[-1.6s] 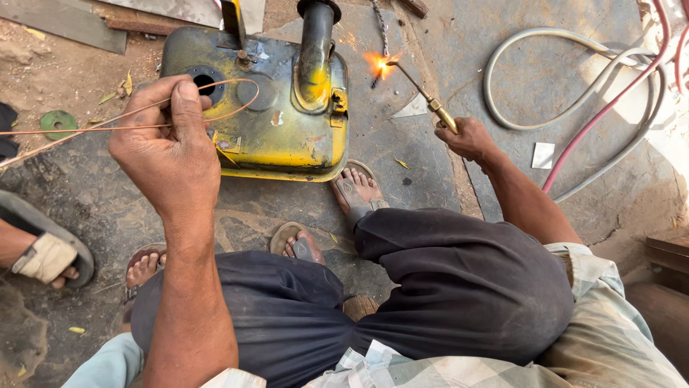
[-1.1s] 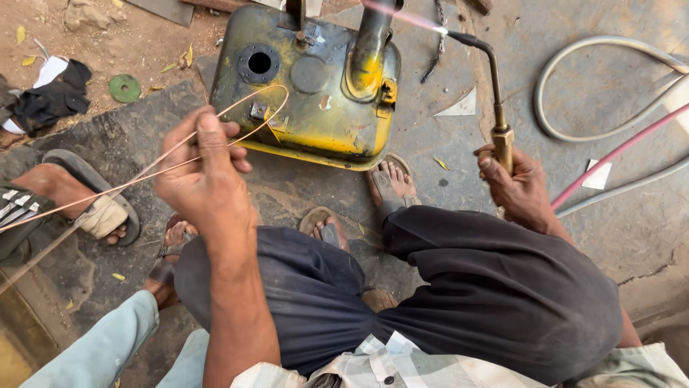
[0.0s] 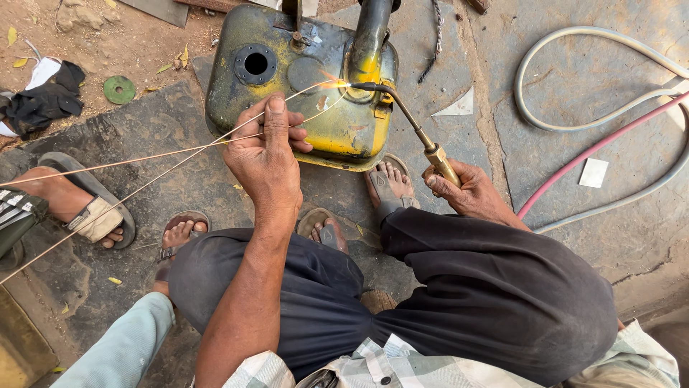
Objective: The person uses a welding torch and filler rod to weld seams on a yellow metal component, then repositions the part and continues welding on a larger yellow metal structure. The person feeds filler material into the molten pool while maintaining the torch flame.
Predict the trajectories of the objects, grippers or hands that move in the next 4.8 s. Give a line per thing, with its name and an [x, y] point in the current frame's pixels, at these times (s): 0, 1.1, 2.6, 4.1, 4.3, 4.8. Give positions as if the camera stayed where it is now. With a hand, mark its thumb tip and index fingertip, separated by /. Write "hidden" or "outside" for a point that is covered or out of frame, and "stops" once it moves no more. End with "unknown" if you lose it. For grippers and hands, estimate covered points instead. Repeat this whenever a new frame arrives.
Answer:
brass welding torch: [431, 149] [432, 146] [419, 115] [367, 112] stops
thin copper filler rod: [205, 149] [194, 143] hidden [113, 67] [114, 72] [83, 62]
thin copper filler rod piece: [129, 162] [108, 157] [124, 94] stops
left hand: [277, 103]/[282, 95] [259, 93]/[270, 89] [90, 36]/[76, 21] [163, 50]/[142, 46] [146, 52]/[131, 50] [113, 59]/[89, 40]
right hand: [429, 181]/[425, 184] [431, 179]/[428, 182] [423, 151]/[428, 150] [374, 129]/[382, 135] stops

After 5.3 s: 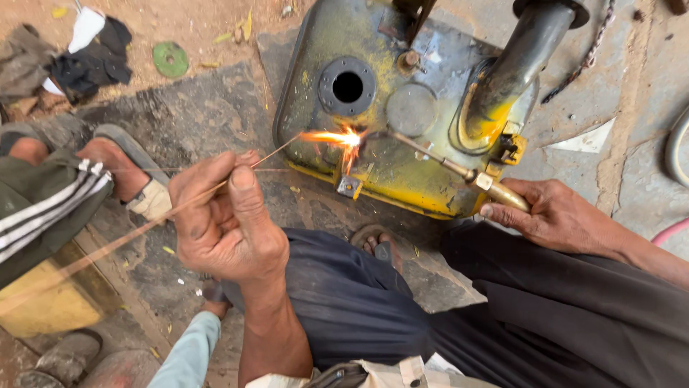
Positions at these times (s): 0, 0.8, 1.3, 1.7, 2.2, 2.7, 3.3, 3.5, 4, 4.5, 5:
brass welding torch: [475, 178] [497, 156] [646, 162] [654, 174] [498, 172] [481, 178] stops
thin copper filler rod: [167, 216] [587, 76] [336, 180] [173, 200] [197, 228] [195, 233] [199, 225] stops
left hand: [241, 174]/[224, 163] [525, 177]/[504, 171] [353, 200]/[347, 144] [147, 207]/[128, 181] [254, 190]/[240, 183] [263, 181]/[253, 181] [269, 177]/[259, 178] [269, 179]/[259, 179] [272, 179]/[262, 179] [274, 178]/[266, 177] [276, 177]/[268, 178]
right hand: [481, 213]/[490, 213] [512, 203]/[493, 193] [606, 188]/[593, 189] [615, 194]/[611, 198] [503, 206]/[503, 201] [484, 210]/[488, 204] stops

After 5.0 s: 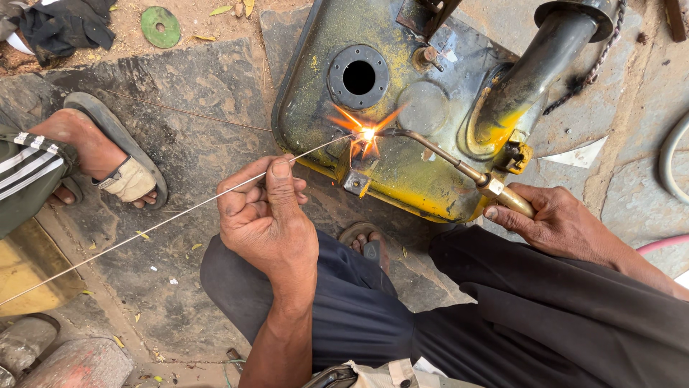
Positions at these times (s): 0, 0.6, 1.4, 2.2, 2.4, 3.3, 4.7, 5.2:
brass welding torch: [486, 181] [485, 181] [483, 183] [480, 185] [481, 185] [478, 184] [593, 147] [539, 188]
thin copper filler rod: [188, 210] [188, 211] [187, 214] [186, 217] [185, 218] [180, 221] [220, 327] [392, 221]
left hand: [279, 163]/[270, 163] [282, 164]/[273, 163] [279, 165]/[270, 167] [279, 167]/[270, 167] [278, 167]/[270, 169] [278, 169]/[271, 171] [377, 246]/[368, 216] [544, 174]/[550, 168]
right hand: [487, 212]/[488, 206] [486, 212]/[487, 208] [484, 215]/[484, 213] [484, 217]/[481, 212] [482, 216]/[482, 215] [482, 215]/[482, 213] [564, 189]/[577, 155] [545, 243]/[587, 198]

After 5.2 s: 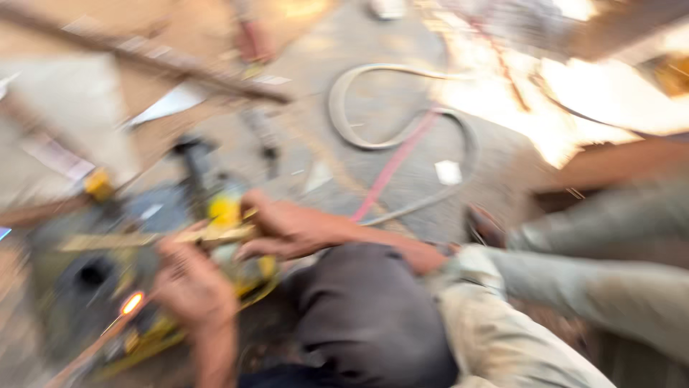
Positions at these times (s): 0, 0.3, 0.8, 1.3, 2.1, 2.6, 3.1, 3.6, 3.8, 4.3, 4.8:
brass welding torch: [199, 236] [250, 240] [244, 252] [239, 251] [245, 239] [228, 239] [237, 243] [220, 244] [229, 249] [245, 254] [238, 237]
thin copper filler rod: [102, 339] [204, 289] [200, 313] hidden hidden hidden hidden hidden hidden hidden [239, 206]
left hand: [168, 235]/[203, 222] [213, 234]/[237, 231] [224, 244]/[242, 241] [221, 247]/[242, 241] [212, 229]/[232, 230] [205, 238]/[225, 235] [215, 238]/[230, 236] [210, 234]/[223, 237] [209, 245]/[227, 241] [212, 250]/[234, 244] [197, 234]/[228, 235]
right hand: [246, 253]/[243, 214] [356, 202]/[356, 190] outside [586, 341]/[554, 297] unknown

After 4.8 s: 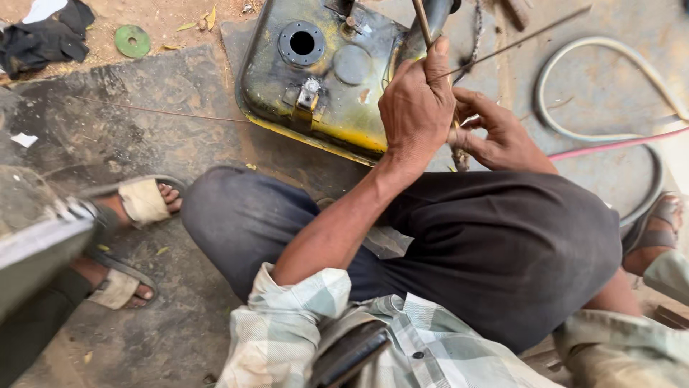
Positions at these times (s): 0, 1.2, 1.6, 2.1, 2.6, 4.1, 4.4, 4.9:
brass welding torch: [444, 92] [407, 113] [405, 114] [406, 114] [406, 116] [401, 114] stops
thin copper filler rod: [484, 58] [160, 101] [162, 105] [162, 105] [164, 106] [164, 107] [164, 107] [170, 102]
left hand: [443, 52]/[436, 84] [218, 79]/[202, 78] [228, 81]/[213, 77] stops
right hand: [456, 144]/[454, 99] [421, 135]/[430, 136] [417, 141]/[435, 136] [417, 143]/[434, 141] [416, 145]/[430, 143] [408, 133]/[416, 138] stops

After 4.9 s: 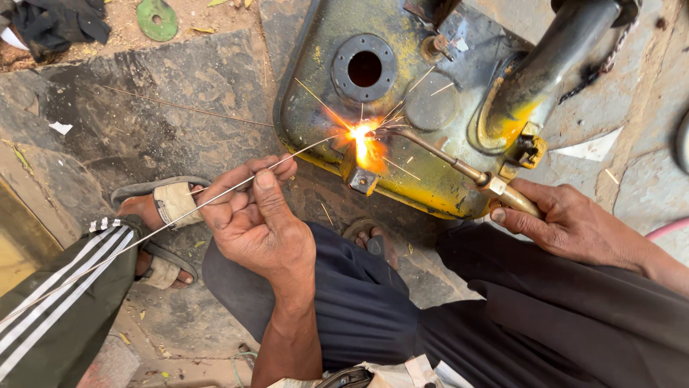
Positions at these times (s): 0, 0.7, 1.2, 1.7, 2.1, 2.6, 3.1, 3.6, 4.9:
thin copper filler rod: [183, 217] [204, 211] [210, 205] [202, 209] [198, 209] [196, 211] [189, 212] [183, 216] [167, 230]
left hand: [264, 172]/[244, 169] [271, 172]/[250, 172] [277, 168]/[252, 167] [280, 166]/[253, 165] [282, 165]/[255, 163] [286, 163]/[262, 163] [288, 162]/[263, 165] [291, 162]/[268, 163] [291, 164]/[270, 158]
right hand: [491, 215]/[501, 216] [492, 217]/[491, 214] [495, 216]/[485, 209] [491, 215]/[485, 212] [490, 216]/[480, 208] [489, 213]/[484, 212] [488, 211]/[481, 210] [489, 211]/[481, 212] [489, 209]/[489, 217]

